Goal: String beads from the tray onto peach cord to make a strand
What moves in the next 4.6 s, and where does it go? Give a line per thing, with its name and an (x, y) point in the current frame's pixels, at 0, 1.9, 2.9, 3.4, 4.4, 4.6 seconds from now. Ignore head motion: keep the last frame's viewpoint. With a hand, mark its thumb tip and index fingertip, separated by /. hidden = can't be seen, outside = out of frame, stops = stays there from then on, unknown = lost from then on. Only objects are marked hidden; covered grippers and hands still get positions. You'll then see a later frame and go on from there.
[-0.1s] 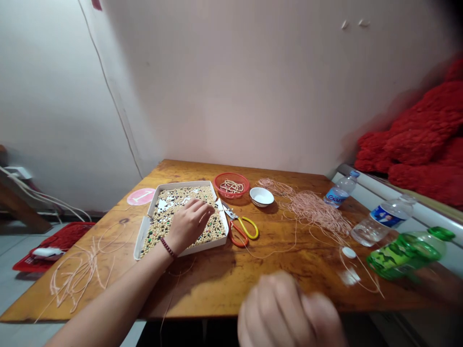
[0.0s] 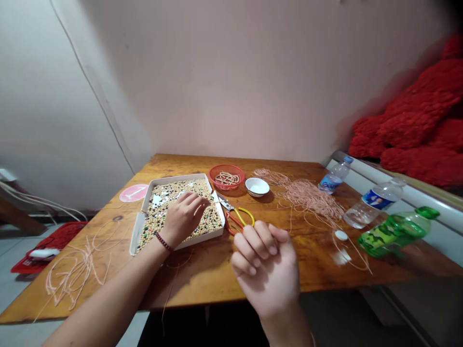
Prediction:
peach cord strung with beads: (223, 218) (243, 234) (247, 242) (231, 216) (220, 204) (219, 205)

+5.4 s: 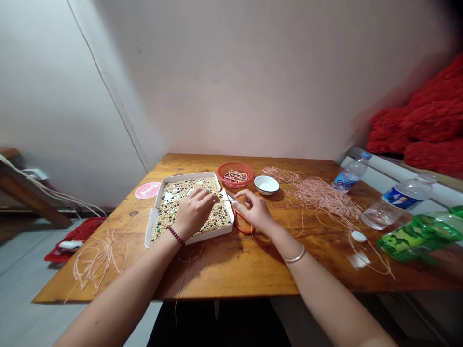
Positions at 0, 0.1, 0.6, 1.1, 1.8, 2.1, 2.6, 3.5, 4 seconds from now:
right hand: (234, 204)/(236, 199) (234, 203)/(235, 201) (243, 199)/(241, 206) (238, 201)/(235, 201) (243, 198)/(238, 204) (232, 203)/(230, 204) (242, 199)/(236, 204) (229, 207)/(230, 210) (230, 206)/(228, 205)

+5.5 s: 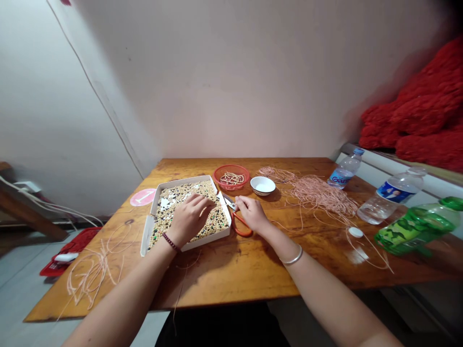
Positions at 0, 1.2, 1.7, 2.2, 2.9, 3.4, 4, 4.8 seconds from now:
peach cord strung with beads: (227, 208) (224, 205) (227, 205) (226, 200) (231, 201) (235, 205) (239, 200) (264, 217)
left hand: (213, 207)/(213, 209) (213, 208)/(214, 210) (212, 207)/(213, 209) (204, 199)/(205, 201) (202, 194)/(201, 195) (202, 193)/(201, 195) (202, 194)/(201, 195) (211, 201)/(211, 201)
right hand: (236, 199)/(235, 210) (228, 209)/(228, 206) (234, 200)/(235, 209) (244, 194)/(246, 201) (249, 195)/(248, 199) (248, 195)/(242, 199) (251, 188)/(250, 194) (273, 177)/(269, 185)

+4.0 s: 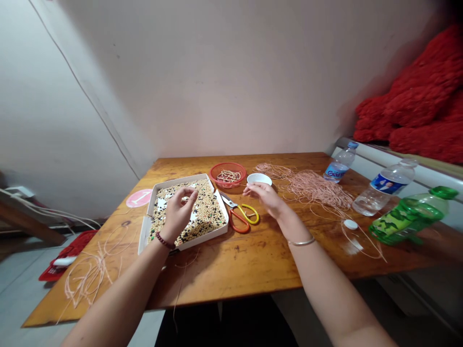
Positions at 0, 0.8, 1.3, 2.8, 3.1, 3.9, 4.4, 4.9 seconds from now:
peach cord strung with beads: (235, 198) (260, 214) (279, 223) (278, 217) (276, 216) (275, 223) stops
left hand: (198, 193)/(197, 195) (207, 200)/(207, 200) (207, 199)/(206, 200) (218, 212)/(219, 214) (209, 199)/(209, 202) (219, 214)/(218, 217) (213, 203)/(212, 208) (218, 211)/(218, 213)
right hand: (247, 185)/(246, 192) (268, 173)/(264, 182) (270, 173)/(265, 188) (228, 204)/(229, 207) (245, 192)/(247, 198) (219, 210)/(217, 222) (224, 205)/(230, 213) (219, 209)/(226, 219)

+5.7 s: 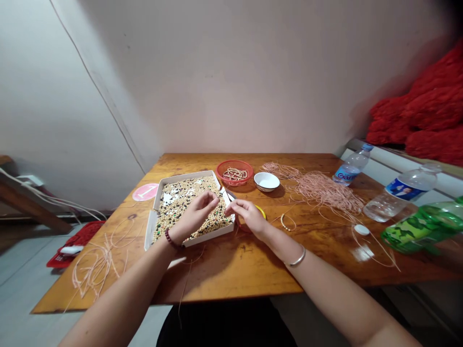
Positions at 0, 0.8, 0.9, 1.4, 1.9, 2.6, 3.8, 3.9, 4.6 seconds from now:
left hand: (221, 201)/(220, 205) (224, 206)/(223, 208) (218, 205)/(217, 203) (211, 212)/(212, 218) (219, 225)/(219, 224) (221, 218)/(219, 217) (225, 216)/(221, 215) (225, 216)/(221, 215) (223, 213)/(223, 212)
right hand: (230, 205)/(228, 214) (228, 206)/(228, 213) (232, 202)/(232, 209) (236, 199)/(233, 204) (233, 205)/(234, 211) (237, 210)/(238, 216) stops

